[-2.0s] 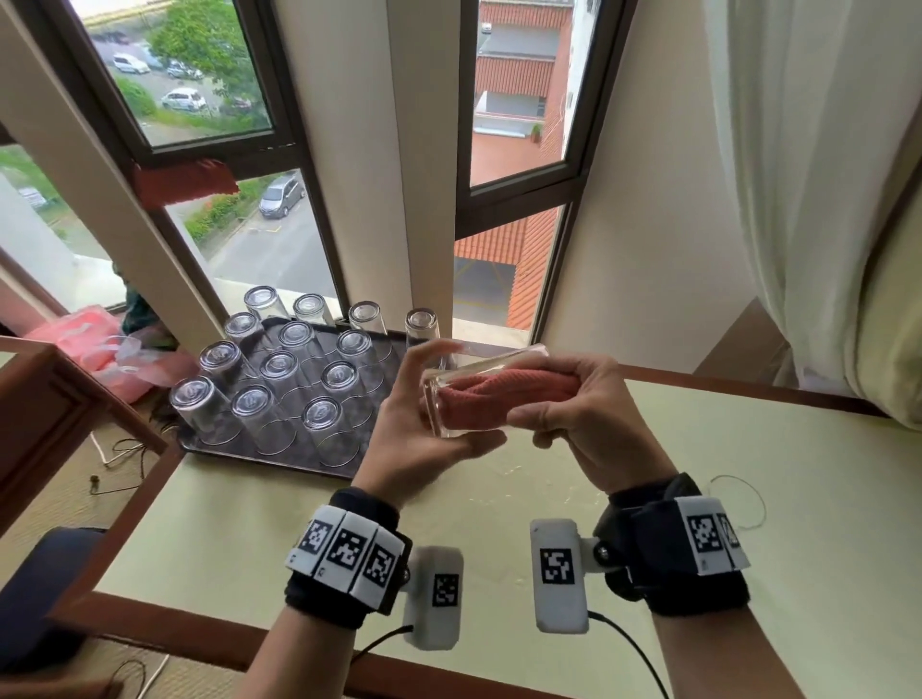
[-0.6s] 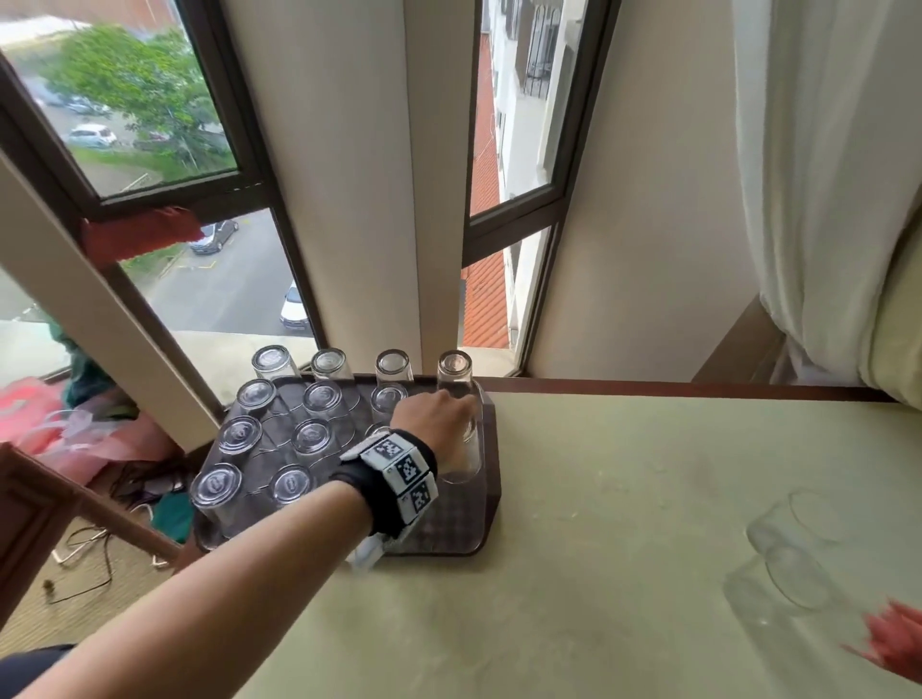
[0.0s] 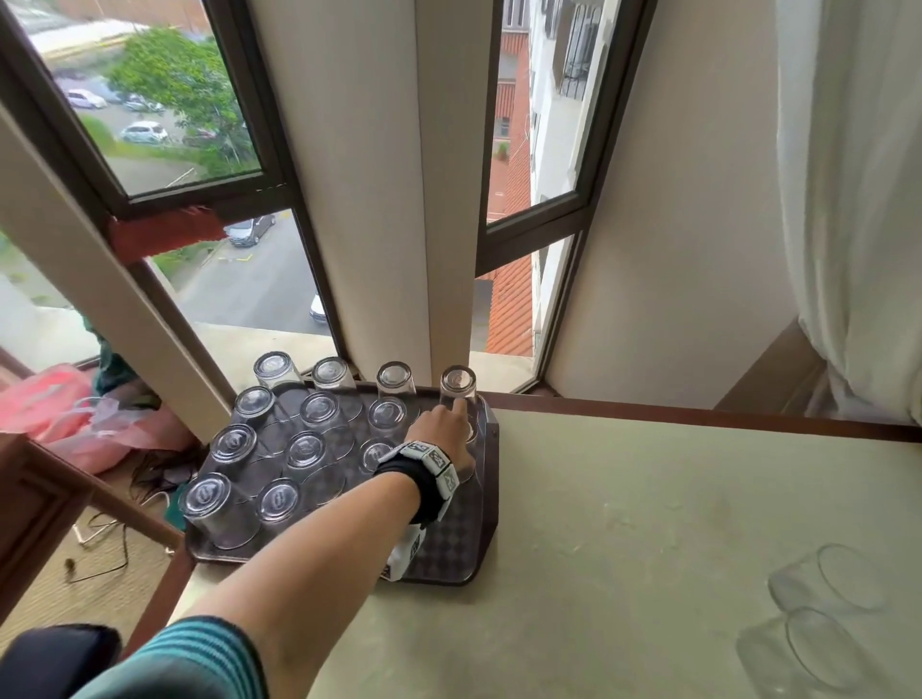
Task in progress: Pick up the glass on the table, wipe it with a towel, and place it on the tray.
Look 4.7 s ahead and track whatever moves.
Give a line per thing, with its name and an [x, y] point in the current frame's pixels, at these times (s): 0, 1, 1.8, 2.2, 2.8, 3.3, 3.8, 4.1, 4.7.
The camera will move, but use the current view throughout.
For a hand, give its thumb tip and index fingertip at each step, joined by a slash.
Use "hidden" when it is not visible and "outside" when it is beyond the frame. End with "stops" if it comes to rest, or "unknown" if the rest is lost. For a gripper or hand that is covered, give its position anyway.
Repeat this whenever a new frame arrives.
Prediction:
clear drinking glass: [800, 656] [800, 656] [800, 656] [813, 627] [836, 574] [815, 549] [758, 561] [768, 577] [787, 583]
red towel: hidden hidden hidden hidden outside [888, 524] [831, 547] [858, 569] [849, 582]

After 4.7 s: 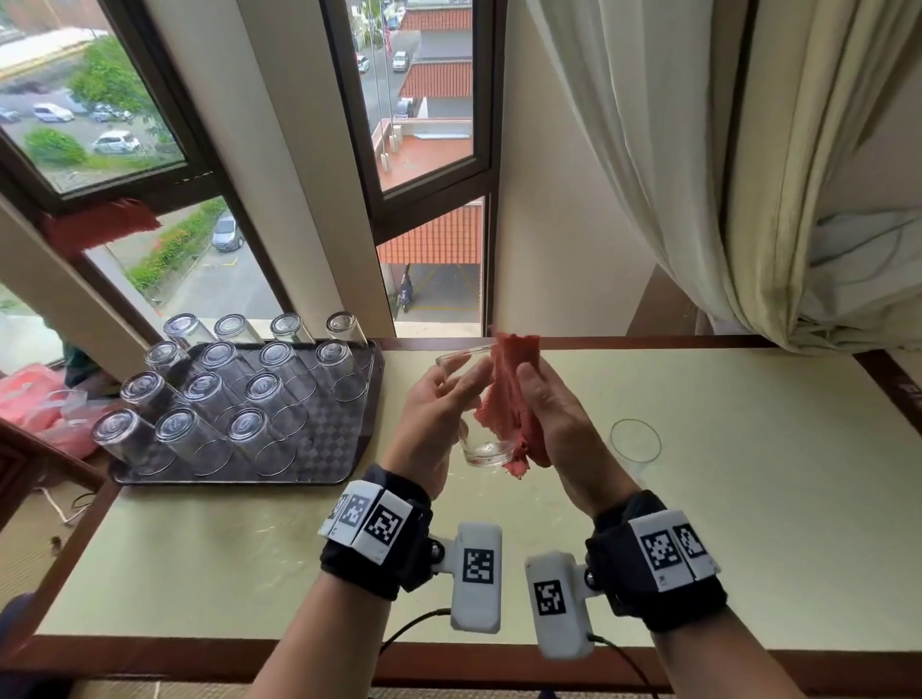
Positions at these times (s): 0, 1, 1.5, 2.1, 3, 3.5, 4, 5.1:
clear drinking glass: [480, 408] [496, 405] [495, 391] [500, 389] [503, 375] [508, 373] [499, 384] [489, 391]
left hand: [485, 365]/[481, 355] [491, 343]/[519, 383] [505, 356]/[510, 362] [503, 362]/[509, 359] [494, 347]/[499, 340] [490, 344]/[510, 353] [472, 351]/[475, 341] [494, 350]/[488, 347]
right hand: [525, 365]/[496, 343] [532, 361]/[499, 360] [533, 355]/[494, 343] [540, 356]/[496, 343] [539, 346]/[492, 339] [548, 344]/[503, 333] [532, 354]/[505, 325] [521, 355]/[494, 328]

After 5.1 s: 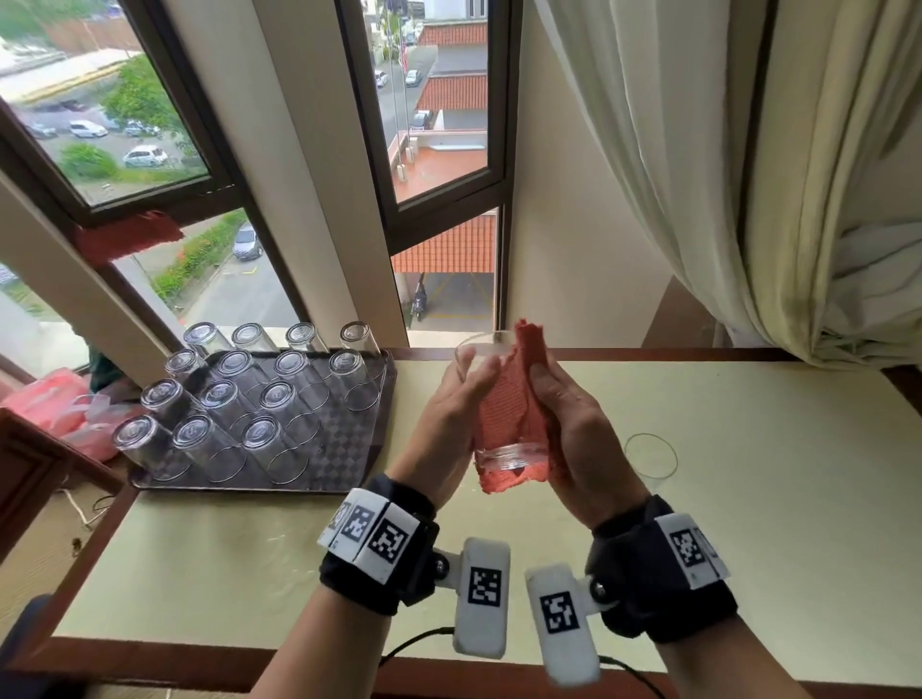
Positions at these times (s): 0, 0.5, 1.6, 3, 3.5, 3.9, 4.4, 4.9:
clear drinking glass: [500, 404] [514, 389] [491, 392] [515, 400] [507, 381] [527, 396] [516, 376] [517, 372]
red towel: [516, 409] [530, 394] [509, 392] [550, 401] [551, 399] [559, 399] [548, 391] [545, 404]
left hand: [506, 363]/[500, 359] [511, 354]/[523, 362] [484, 340]/[513, 358] [512, 435]/[484, 357] [518, 410]/[491, 345] [532, 422]/[507, 351] [530, 405]/[498, 333] [550, 418]/[487, 367]
right hand: [533, 368]/[506, 340] [553, 350]/[508, 342] [521, 348]/[491, 327] [580, 350]/[540, 349] [585, 348]/[534, 349] [591, 338]/[537, 343] [585, 340]/[538, 341] [573, 340]/[526, 343]

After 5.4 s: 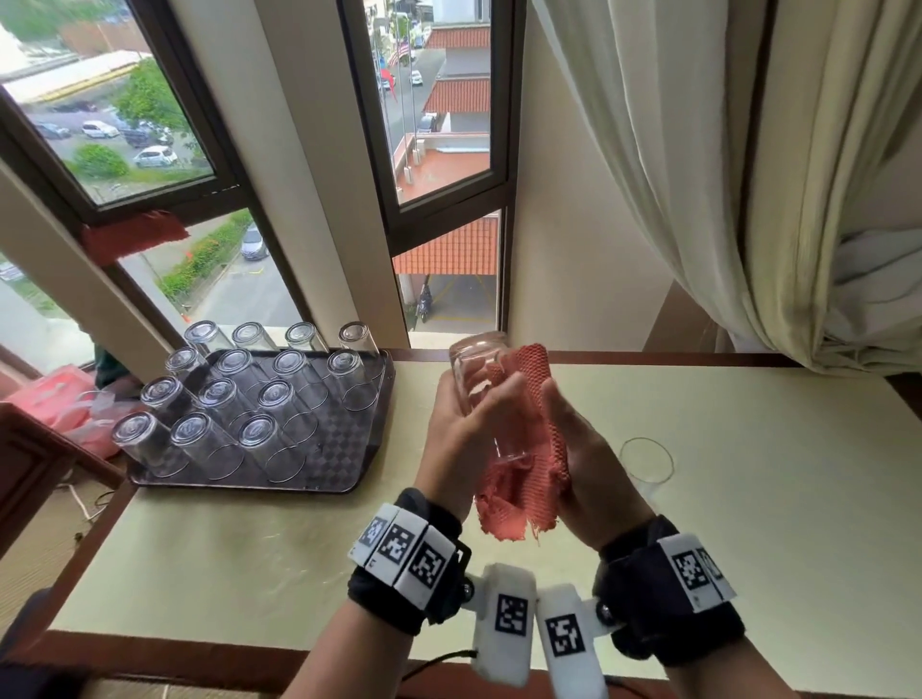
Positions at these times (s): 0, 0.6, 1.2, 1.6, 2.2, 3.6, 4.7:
clear drinking glass: [490, 395] [465, 401] [450, 394] [461, 417] [450, 420] [472, 419] [461, 419]
red towel: [526, 444] [539, 436] [506, 437] [541, 445] [496, 428] [483, 428] [474, 426]
left hand: [530, 384]/[504, 362] [471, 403]/[450, 370] [453, 385]/[436, 367] [462, 413]/[451, 382] [438, 404]/[434, 392] [482, 464]/[458, 395] [474, 464]/[453, 403]
right hand: [542, 381]/[494, 376] [552, 362]/[512, 380] [515, 383]/[503, 382] [539, 434]/[535, 383] [513, 425]/[502, 399] [494, 474]/[481, 408] [484, 454]/[484, 405]

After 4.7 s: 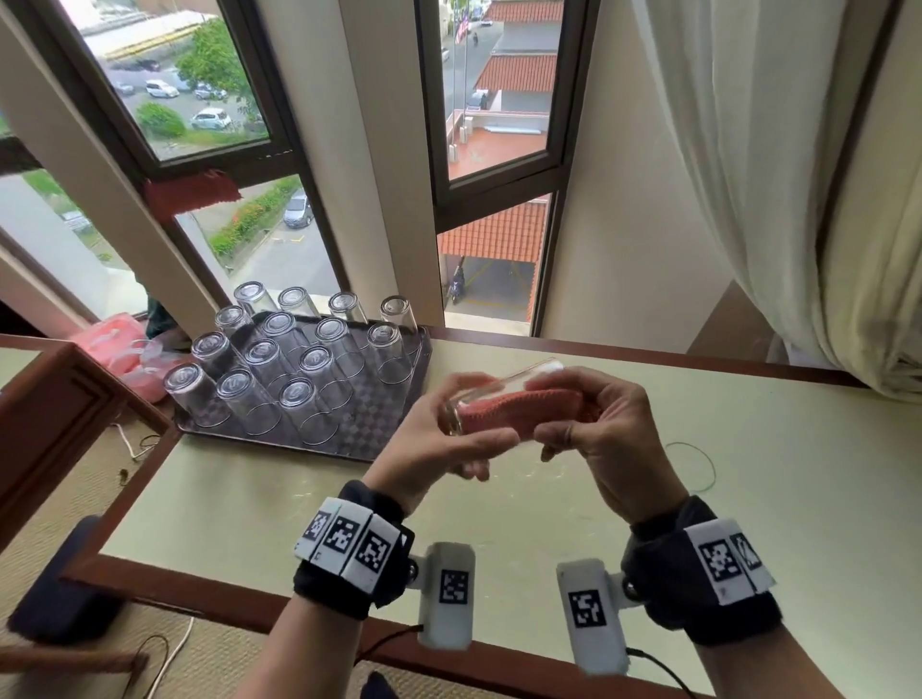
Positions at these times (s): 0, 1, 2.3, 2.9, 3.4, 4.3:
clear drinking glass: [509, 402] [510, 400] [466, 397] [421, 395] hidden hidden
red towel: [520, 411] [519, 411] [477, 407] [438, 400] hidden hidden
left hand: [522, 449]/[499, 386] [516, 427]/[499, 389] [471, 419]/[464, 383] [431, 426]/[411, 374] unknown
right hand: [529, 441]/[533, 391] [534, 444]/[518, 403] [501, 442]/[475, 403] [458, 433]/[441, 388] unknown

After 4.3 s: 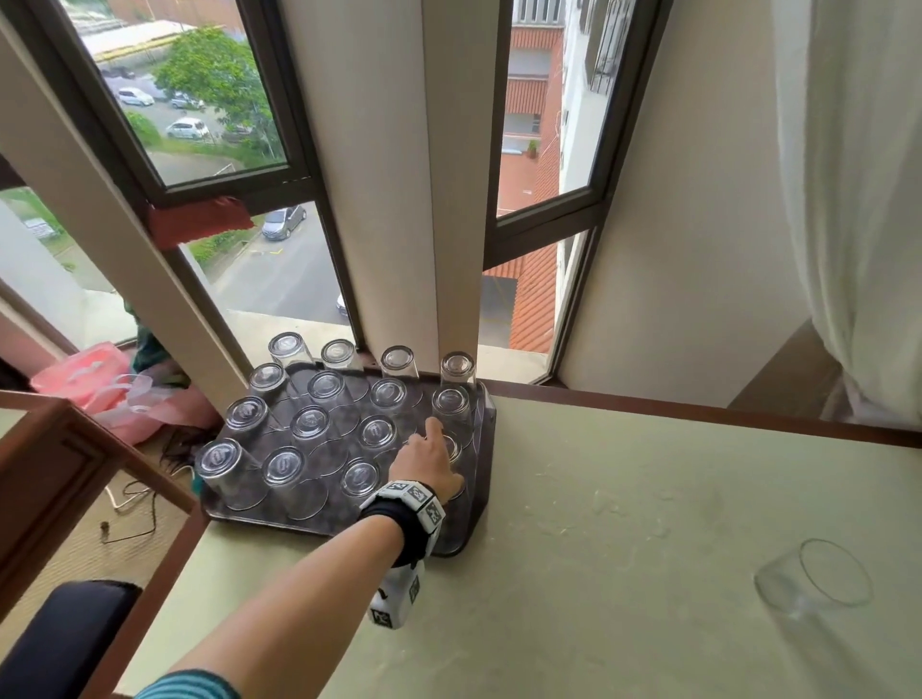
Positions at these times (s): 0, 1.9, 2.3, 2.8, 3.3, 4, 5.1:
clear drinking glass: [812, 578] hidden [851, 567] [745, 540] [710, 529] [715, 521] [732, 518]
red towel: hidden hidden [905, 566] [791, 542] [759, 540] [737, 538] [761, 531]

